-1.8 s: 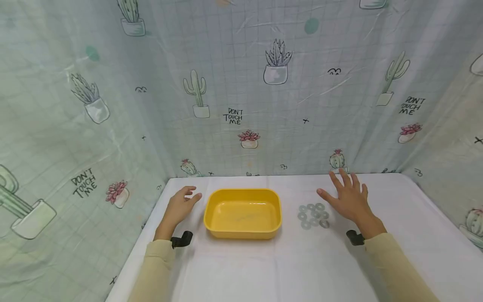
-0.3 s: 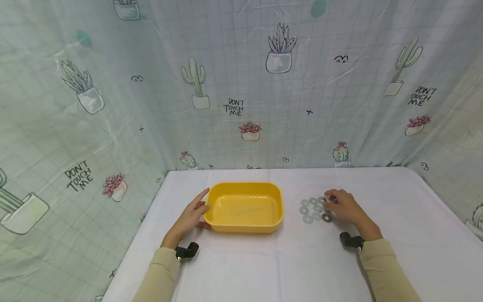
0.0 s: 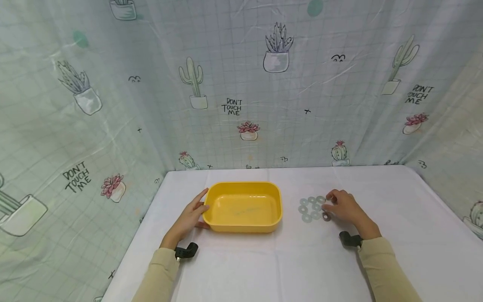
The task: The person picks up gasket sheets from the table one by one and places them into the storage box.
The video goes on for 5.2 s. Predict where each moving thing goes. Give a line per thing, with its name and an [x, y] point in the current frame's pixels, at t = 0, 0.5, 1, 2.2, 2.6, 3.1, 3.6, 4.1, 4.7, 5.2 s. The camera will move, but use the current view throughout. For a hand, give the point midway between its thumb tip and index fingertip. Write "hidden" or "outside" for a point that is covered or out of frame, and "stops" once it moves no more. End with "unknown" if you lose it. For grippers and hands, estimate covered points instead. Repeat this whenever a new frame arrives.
silver metal washer gasket: hidden hidden hidden [327, 206] [327, 206] [327, 207] [325, 207] [326, 206] [323, 200] [316, 192]
right hand: [325, 204] [325, 209] [326, 209] [324, 209] [325, 209] [325, 208] [325, 208] [325, 206] [323, 199] [317, 191]

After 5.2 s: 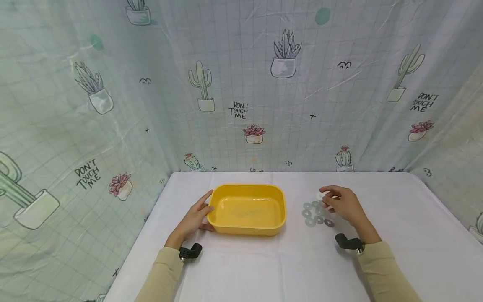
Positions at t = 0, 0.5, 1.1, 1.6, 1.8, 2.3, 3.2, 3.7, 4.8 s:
silver metal washer gasket: [321, 196] [314, 193] [298, 194] [284, 190] [277, 186] [263, 180] [241, 184] [232, 184] [227, 198]
right hand: [321, 195] [314, 191] [299, 193] [285, 189] [278, 186] [263, 181] [240, 183] [231, 183] [226, 196]

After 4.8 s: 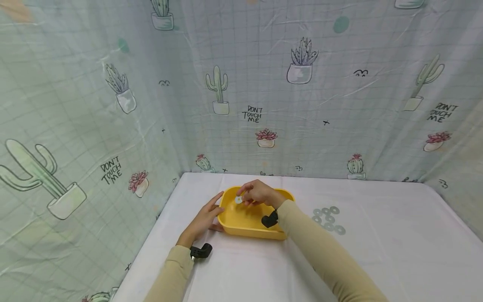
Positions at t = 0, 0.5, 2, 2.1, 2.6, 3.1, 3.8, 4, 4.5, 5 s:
right hand: [238, 197] [236, 203] [254, 186] [264, 181] [322, 181] [337, 196] [334, 209] stops

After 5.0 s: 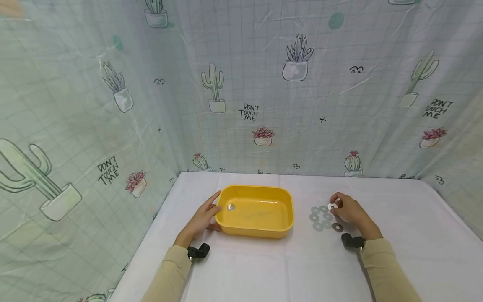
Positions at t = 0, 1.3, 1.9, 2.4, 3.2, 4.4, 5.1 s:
silver metal washer gasket: [332, 206] [332, 203] [329, 197] [326, 193] [315, 189] [289, 194] [281, 197]
right hand: [331, 208] [333, 203] [329, 197] [327, 193] [316, 189] [291, 194] [283, 197]

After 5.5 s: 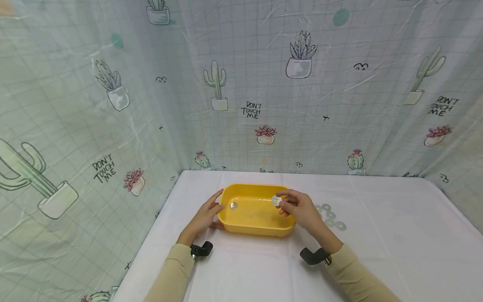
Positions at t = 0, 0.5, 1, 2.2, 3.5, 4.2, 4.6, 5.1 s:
silver metal washer gasket: [276, 200] [267, 202] [252, 194] [236, 187] [240, 201] [242, 204] stops
right hand: [277, 201] [267, 202] [253, 193] [237, 186] [239, 199] [241, 203] [242, 198] [249, 192]

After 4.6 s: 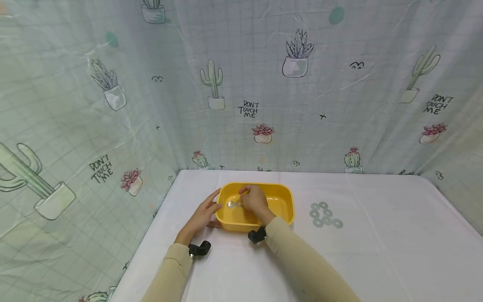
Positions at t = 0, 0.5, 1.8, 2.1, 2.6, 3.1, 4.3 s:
right hand: [240, 197] [247, 190] [324, 200] [324, 205] stops

